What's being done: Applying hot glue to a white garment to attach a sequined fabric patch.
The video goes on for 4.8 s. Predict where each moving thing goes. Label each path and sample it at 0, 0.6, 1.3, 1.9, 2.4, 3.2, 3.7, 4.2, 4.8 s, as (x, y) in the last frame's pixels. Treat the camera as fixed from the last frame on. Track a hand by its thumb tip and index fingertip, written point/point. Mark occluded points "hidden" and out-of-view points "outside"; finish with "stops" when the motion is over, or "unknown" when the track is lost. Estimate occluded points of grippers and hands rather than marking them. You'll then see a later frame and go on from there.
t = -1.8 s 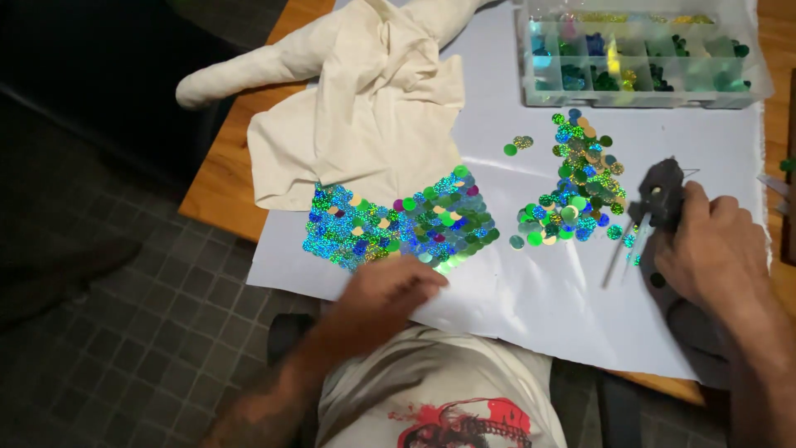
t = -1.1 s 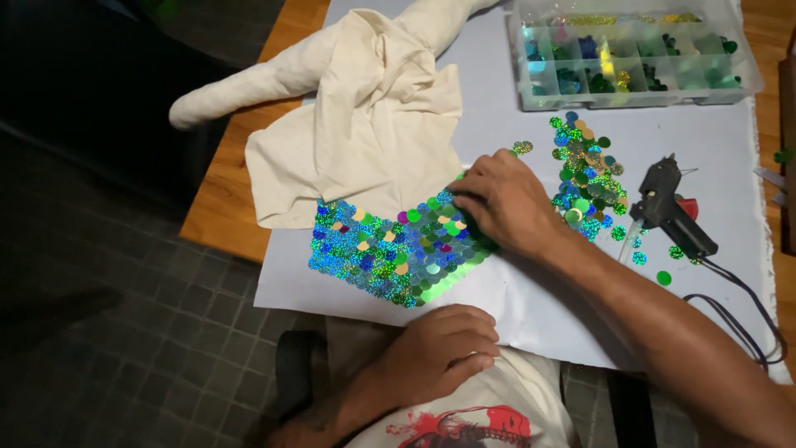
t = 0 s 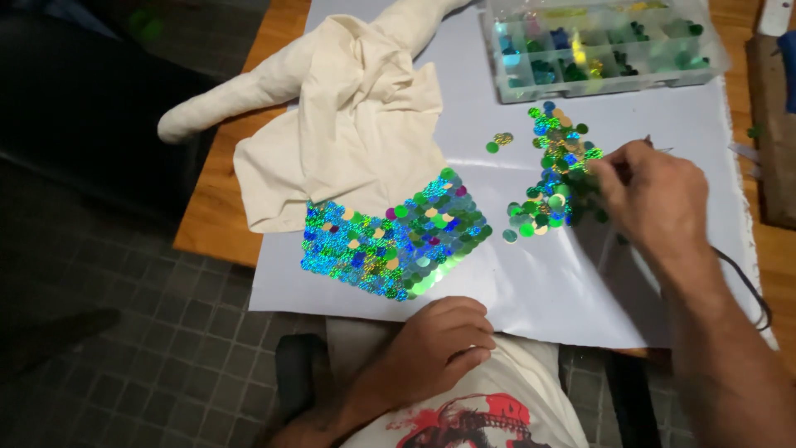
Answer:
left hand: (492, 350)/(488, 346) (507, 340)/(493, 341) (454, 339)/(430, 353) (428, 322)/(408, 340) (313, 240)/(315, 240) (289, 219)/(297, 234) (359, 169)/(368, 164) (419, 128)/(404, 123) (435, 146)/(435, 135)
right hand: (593, 165)/(610, 168) (553, 209)/(555, 204) (439, 230)/(413, 217) (450, 231)/(404, 211) (462, 163)/(460, 151) (443, 130)/(439, 117) (430, 271)/(428, 214) (437, 277)/(433, 220) (437, 276)/(436, 219)

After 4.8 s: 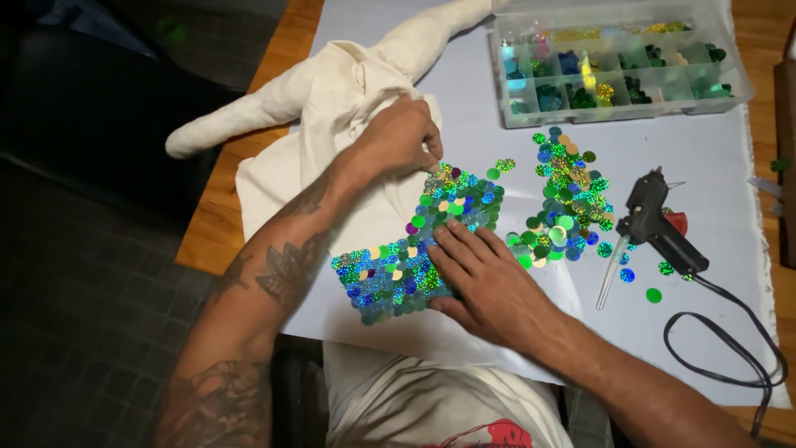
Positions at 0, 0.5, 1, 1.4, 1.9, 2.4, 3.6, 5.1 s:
black hot glue gun: (652, 219) (652, 219) (652, 219) (652, 219) (651, 219) (737, 196) (692, 214) (437, 212)
left hand: (436, 169)/(435, 158) (439, 163)/(433, 153) (434, 162)/(432, 157) (411, 152)/(409, 147) (448, 166)/(419, 192) (579, 240)/(592, 198) (525, 272)/(527, 266) (387, 228)/(389, 225)
right hand: (427, 307)/(428, 249) (425, 305)/(429, 250) (427, 310)/(432, 252) (431, 308)/(432, 250) (652, 255)/(681, 207) (724, 213)/(761, 184) (675, 231)/(648, 224) (425, 209)/(456, 247)

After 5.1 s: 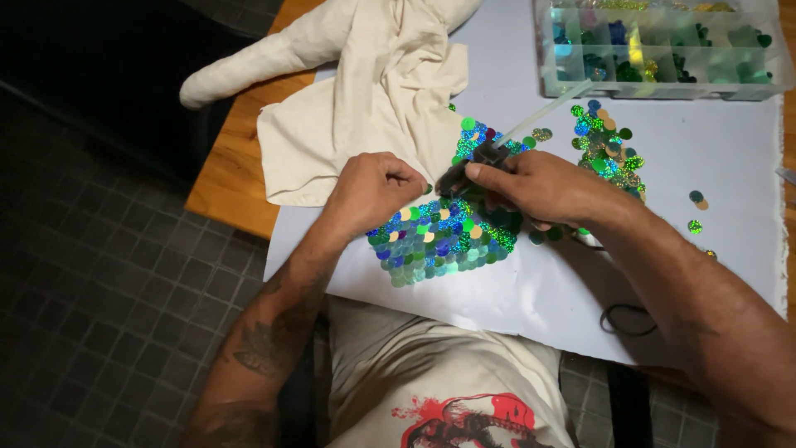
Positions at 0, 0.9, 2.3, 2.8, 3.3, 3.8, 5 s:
black hot glue gun: (479, 172) (522, 163) (579, 172) (586, 172) (631, 151) (689, 131) (546, 161)
left hand: (421, 187)/(422, 184) (426, 186)/(425, 189) (413, 210)/(438, 191) (385, 208)/(437, 178) (392, 219)/(438, 195) (531, 231)/(523, 232) (525, 251)/(530, 252)
right hand: (470, 166)/(495, 210) (514, 167)/(539, 217) (568, 189)/(543, 202) (576, 189)/(543, 178) (619, 170)/(586, 152) (671, 146)/(625, 124) (533, 178)/(545, 209)

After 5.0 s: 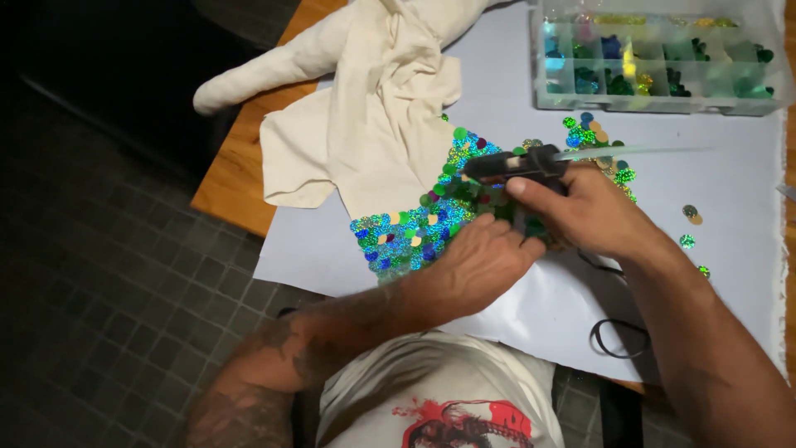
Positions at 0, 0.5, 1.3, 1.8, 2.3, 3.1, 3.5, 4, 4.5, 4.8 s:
black hot glue gun: (525, 168) (453, 178) (450, 180) (478, 160) (499, 161) (566, 125) (701, 85) (739, 92) (701, 76) (535, 142)
left hand: (513, 258)/(518, 260) (429, 226)/(434, 218) (398, 199)/(401, 196) (406, 201)/(410, 201) (414, 204)/(411, 203) (416, 200)/(405, 201) (469, 199)/(485, 200) (534, 222)/(554, 210) (537, 211)/(539, 216) (433, 178)/(431, 176)
right hand: (515, 185)/(528, 216) (447, 183)/(479, 215) (440, 178)/(472, 212) (468, 163)/(494, 211) (486, 170)/(515, 214) (566, 128)/(522, 134) (738, 72)/(646, 74) (776, 39)/(680, 87) (718, 61)/(639, 111) (529, 149)/(562, 202)

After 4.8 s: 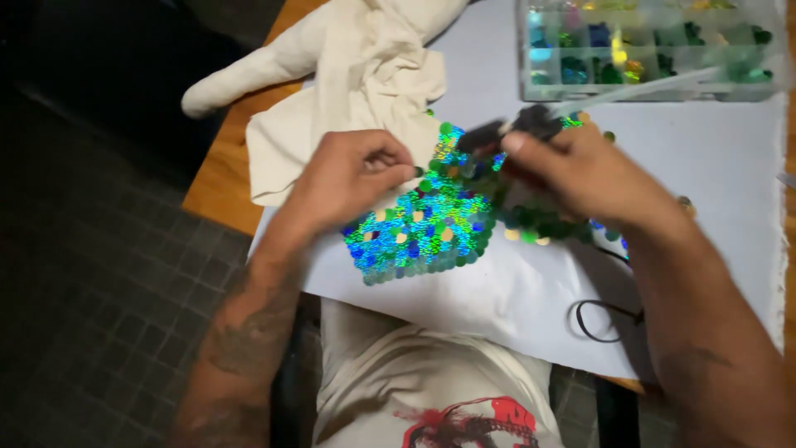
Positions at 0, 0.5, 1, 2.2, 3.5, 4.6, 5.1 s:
black hot glue gun: (512, 133) (422, 175) (420, 175) (470, 146) (755, 98) (416, 180) (412, 181)
green sequin: (418, 172) (380, 197) (384, 201) (395, 207) hidden hidden hidden
left hand: (412, 174)/(411, 172) (374, 201)/(373, 198) (377, 205)/(377, 204) (389, 207)/(388, 202) (548, 188)/(535, 187) (368, 207)/(368, 199) (368, 203)/(368, 200)
right hand: (507, 141)/(542, 194) (416, 177)/(441, 212) (416, 177)/(448, 210) (458, 152)/(489, 196) (787, 23)/(700, 77) (406, 182)/(433, 219) (397, 184)/(426, 219)

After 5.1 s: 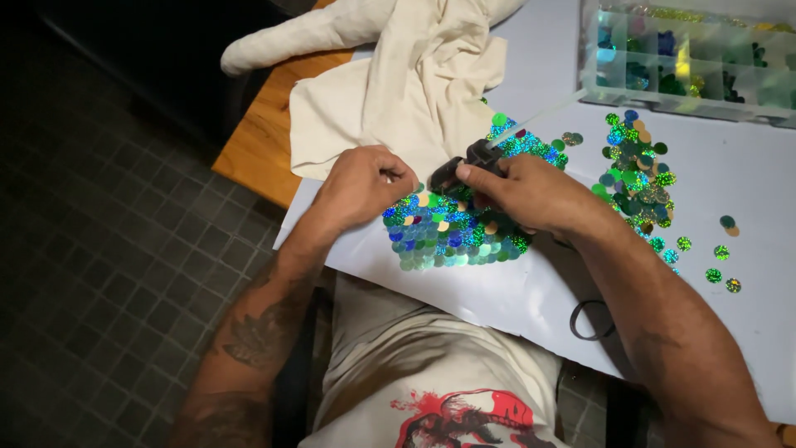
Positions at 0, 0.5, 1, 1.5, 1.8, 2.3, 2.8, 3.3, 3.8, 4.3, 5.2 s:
black hot glue gun: (469, 167) (468, 171) (505, 143) (511, 143) (508, 146) (515, 141) (618, 97) outside outside (547, 130) (458, 174)
blue-gray sequin: hidden hidden hidden hidden hidden hidden hidden hidden hidden (441, 157) (414, 184)
left hand: (413, 184)/(411, 182) (413, 184)/(414, 182) (423, 187)/(424, 185) (421, 188)/(422, 184) (419, 185)/(421, 181) (421, 191)/(420, 185) (418, 162)/(419, 174) (599, 156)/(608, 157) (616, 141)/(631, 143) (440, 156)/(439, 154) (409, 182)/(409, 182)
right hand: (456, 167)/(476, 208) (455, 173)/(482, 214) (493, 149)/(515, 199) (498, 150)/(526, 200) (497, 152)/(525, 203) (500, 144)/(526, 196) (610, 98)/(582, 159) outside outside (535, 133)/(549, 185) (448, 174)/(469, 213)

